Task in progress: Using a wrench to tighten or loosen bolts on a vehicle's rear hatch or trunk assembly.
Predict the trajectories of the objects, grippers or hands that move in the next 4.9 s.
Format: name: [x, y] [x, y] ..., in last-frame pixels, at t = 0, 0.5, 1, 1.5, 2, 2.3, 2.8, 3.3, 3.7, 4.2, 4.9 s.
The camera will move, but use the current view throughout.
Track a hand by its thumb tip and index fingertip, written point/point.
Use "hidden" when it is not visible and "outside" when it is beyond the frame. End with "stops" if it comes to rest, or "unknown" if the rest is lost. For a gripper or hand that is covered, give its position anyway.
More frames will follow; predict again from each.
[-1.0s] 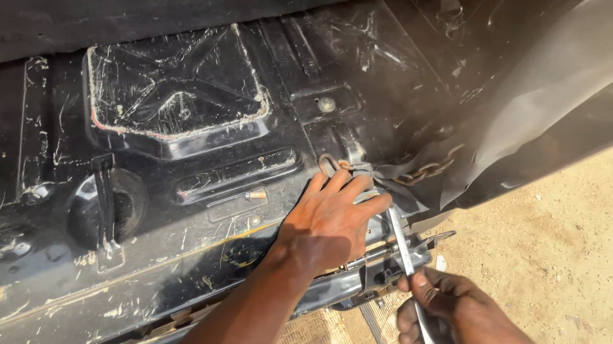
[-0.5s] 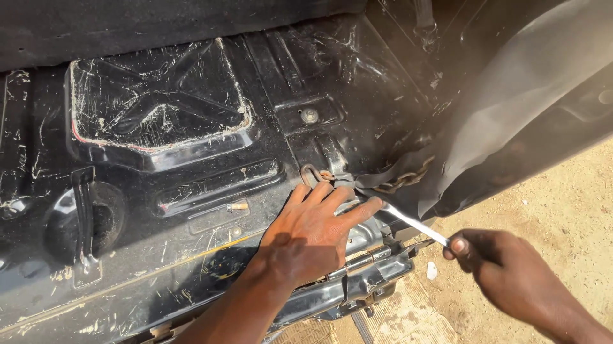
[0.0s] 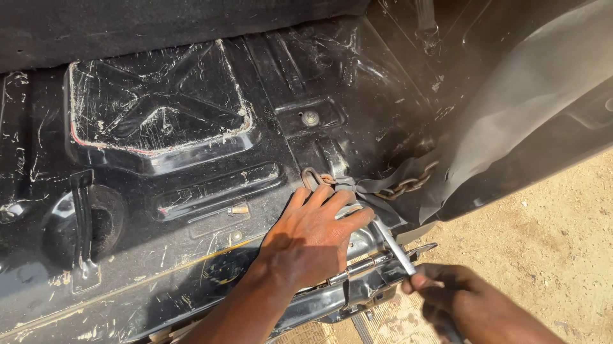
silver metal wrench: [399, 254] [388, 261] [415, 223] [362, 271] [423, 224] [377, 266] [424, 228] [362, 269] [417, 234] [386, 272] [422, 241]
left hand: [343, 237]/[370, 215] [344, 237]/[370, 218] [341, 236]/[371, 205] [343, 231]/[366, 211] [344, 232]/[375, 203] [347, 236]/[371, 217] [347, 238]/[375, 210] [346, 235]/[368, 214] [342, 242]/[370, 218] [339, 257]/[372, 222] [344, 243]/[377, 211]
right hand: [421, 275]/[416, 277] [404, 285]/[397, 300] [442, 241]/[449, 251] [367, 272]/[355, 294] [448, 245]/[453, 254] [384, 287]/[374, 304] [459, 248]/[462, 259] [364, 287]/[351, 299] [445, 254]/[449, 266] [396, 295]/[382, 307] [446, 269]/[447, 283]

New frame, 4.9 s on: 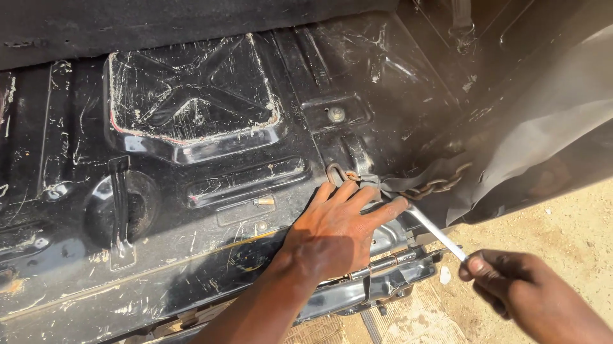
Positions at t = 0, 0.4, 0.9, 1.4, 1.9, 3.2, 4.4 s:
silver metal wrench: [442, 237] [399, 260] [423, 250] [447, 216] [390, 259] hidden hidden
left hand: [366, 235]/[401, 204] [368, 229]/[390, 210] [363, 227]/[397, 203] [361, 224]/[393, 201] [356, 229]/[387, 204] [385, 217]/[391, 205] [389, 213]/[393, 203]
right hand: [466, 265]/[467, 280] [411, 283]/[402, 290] [451, 279]/[444, 294] [478, 228]/[479, 242] [405, 285]/[391, 292] [427, 260]/[406, 269] [432, 251]/[410, 269]

